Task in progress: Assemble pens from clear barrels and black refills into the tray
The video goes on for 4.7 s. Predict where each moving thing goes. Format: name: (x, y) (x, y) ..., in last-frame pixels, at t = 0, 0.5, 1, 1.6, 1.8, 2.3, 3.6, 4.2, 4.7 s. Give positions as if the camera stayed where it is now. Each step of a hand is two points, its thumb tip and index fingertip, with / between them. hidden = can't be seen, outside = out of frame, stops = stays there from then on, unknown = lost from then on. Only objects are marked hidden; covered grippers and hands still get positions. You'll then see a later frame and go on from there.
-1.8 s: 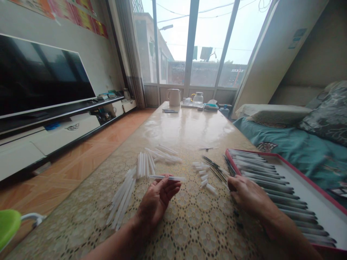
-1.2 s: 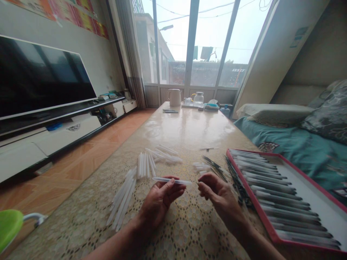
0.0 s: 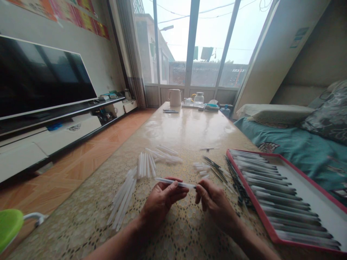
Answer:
clear pen barrel: (176, 183) (176, 183) (176, 184) (178, 185) (180, 188) (217, 160) (187, 186) (190, 191) (192, 189)
clear pen cap: hidden hidden hidden hidden hidden hidden (172, 181) (179, 187) (180, 186)
left hand: (179, 183)/(180, 182) (179, 183)/(181, 182) (180, 183)/(181, 183) (180, 184)/(183, 184) (185, 189)/(186, 185) (203, 194)/(208, 188) (176, 180)/(172, 182) (181, 187)/(181, 187) (184, 188)/(183, 181)
right hand: (197, 186)/(197, 197) (197, 187)/(197, 198) (195, 188)/(196, 197) (198, 186)/(198, 201) (194, 194)/(191, 192) (221, 171)/(218, 173) (200, 194)/(199, 196) (198, 194)/(199, 206) (202, 190)/(201, 202)

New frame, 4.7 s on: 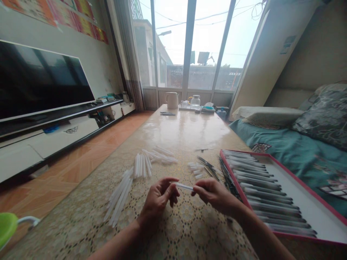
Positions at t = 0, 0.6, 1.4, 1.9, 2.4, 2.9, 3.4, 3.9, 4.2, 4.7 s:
clear pen barrel: (185, 187) (263, 170) hidden hidden hidden hidden hidden hidden hidden hidden
clear pen barrel: hidden hidden hidden (176, 156) (178, 155) (182, 188) (167, 180) (157, 176) (157, 176) (161, 176)
black ink refill: hidden hidden hidden hidden hidden hidden hidden (191, 178) (188, 182) (185, 182)
left hand: (177, 186)/(177, 180) (172, 178)/(170, 173) (159, 174)/(159, 172) (161, 174)/(161, 173) (161, 174)/(162, 174) (176, 190)/(180, 187) (170, 178)/(168, 179) (159, 175)/(160, 177) (160, 174)/(160, 176) (165, 175)/(164, 177)
right hand: (194, 187)/(194, 198) (260, 171)/(256, 168) (177, 162)/(177, 161) (180, 158)/(178, 156) (186, 157)/(185, 159) (197, 185)/(195, 186) (218, 178)/(216, 178) (203, 185)/(204, 190) (200, 188)/(201, 193) (197, 188)/(197, 191)

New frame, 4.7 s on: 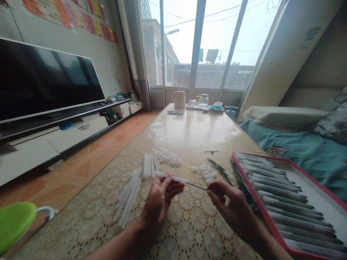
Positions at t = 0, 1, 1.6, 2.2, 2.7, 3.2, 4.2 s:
clear pen barrel: (170, 177) (174, 179) (178, 183) (180, 185) stops
left hand: (174, 177)/(173, 178) (176, 181)/(176, 178) (182, 184)/(181, 182) (184, 185)/(183, 184) stops
right hand: (209, 192)/(210, 196) (250, 219)/(244, 216) (204, 193)/(203, 191) (201, 192)/(201, 192) (203, 190)/(200, 195) (202, 191)/(202, 202) (202, 192)/(202, 200)

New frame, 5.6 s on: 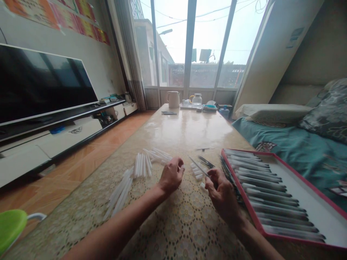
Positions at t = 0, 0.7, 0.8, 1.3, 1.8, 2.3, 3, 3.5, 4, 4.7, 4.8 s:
clear pen barrel: (200, 168) (179, 184) (180, 185) (181, 191) (183, 192) (259, 160) hidden hidden hidden hidden hidden
clear pen cap: (182, 168) (165, 180) (166, 181) (171, 188) (174, 188) hidden hidden hidden hidden hidden hidden
clear pen barrel: hidden hidden hidden hidden hidden hidden hidden hidden (167, 172) (165, 180) (162, 178)
left hand: (184, 169)/(185, 167) (167, 177)/(165, 178) (169, 178)/(167, 180) (174, 185)/(172, 187) (176, 187)/(175, 186) (173, 181)/(172, 176) (159, 175)/(157, 173) (157, 175)/(156, 173) (170, 179)/(170, 175) (166, 178)/(167, 179) (165, 177)/(165, 178)
right hand: (207, 178)/(206, 176) (193, 192)/(191, 192) (193, 192)/(191, 192) (191, 197)/(193, 202) (189, 195)/(191, 206) (256, 163)/(253, 161) (202, 163)/(199, 163) (165, 158)/(166, 157) (180, 177)/(180, 180) (219, 176)/(219, 178) (214, 175)/(214, 177)

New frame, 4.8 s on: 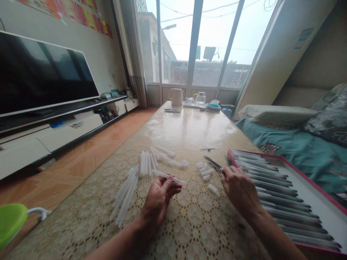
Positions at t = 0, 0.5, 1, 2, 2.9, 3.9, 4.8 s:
clear pen barrel: (170, 177) (163, 175) (178, 182) (172, 178) (175, 180) stops
black ink refill: (216, 168) (192, 182) (199, 190) hidden hidden hidden hidden
black pen tip: hidden hidden hidden (210, 189) (195, 184) stops
left hand: (172, 177)/(172, 177) (166, 173)/(165, 175) (180, 182)/(180, 181) (175, 180)/(174, 177) (180, 182)/(180, 181) stops
right hand: (223, 175)/(222, 178) (203, 187)/(203, 191) (206, 181)/(198, 178) (214, 190)/(214, 193) (194, 184)/(196, 189) (197, 184)/(198, 198) (195, 186)/(196, 194)

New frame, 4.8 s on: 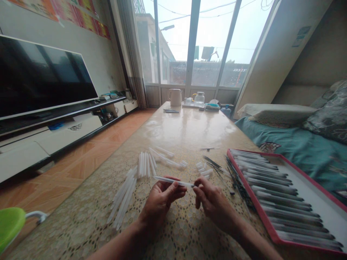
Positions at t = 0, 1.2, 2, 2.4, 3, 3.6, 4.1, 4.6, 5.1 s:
clear pen barrel: (174, 181) (186, 172) (195, 172) (187, 182) (186, 188) (187, 194) (233, 167) hidden hidden
clear pen cap: hidden hidden hidden (169, 180) (172, 186) (177, 192) hidden hidden hidden
left hand: (179, 183)/(179, 181) (188, 194)/(187, 186) (169, 169)/(172, 169) (173, 182)/(172, 181) (175, 185)/(174, 186) (181, 195)/(181, 194) (178, 184)/(176, 176) (180, 185)/(178, 180) (171, 181)/(170, 179)
right hand: (194, 187)/(195, 195) (198, 185)/(195, 190) (206, 181)/(202, 180) (206, 190)/(204, 191) (197, 194)/(196, 195) (193, 197)/(192, 211) (243, 171)/(240, 173) (276, 187)/(273, 183) (190, 170)/(186, 168)

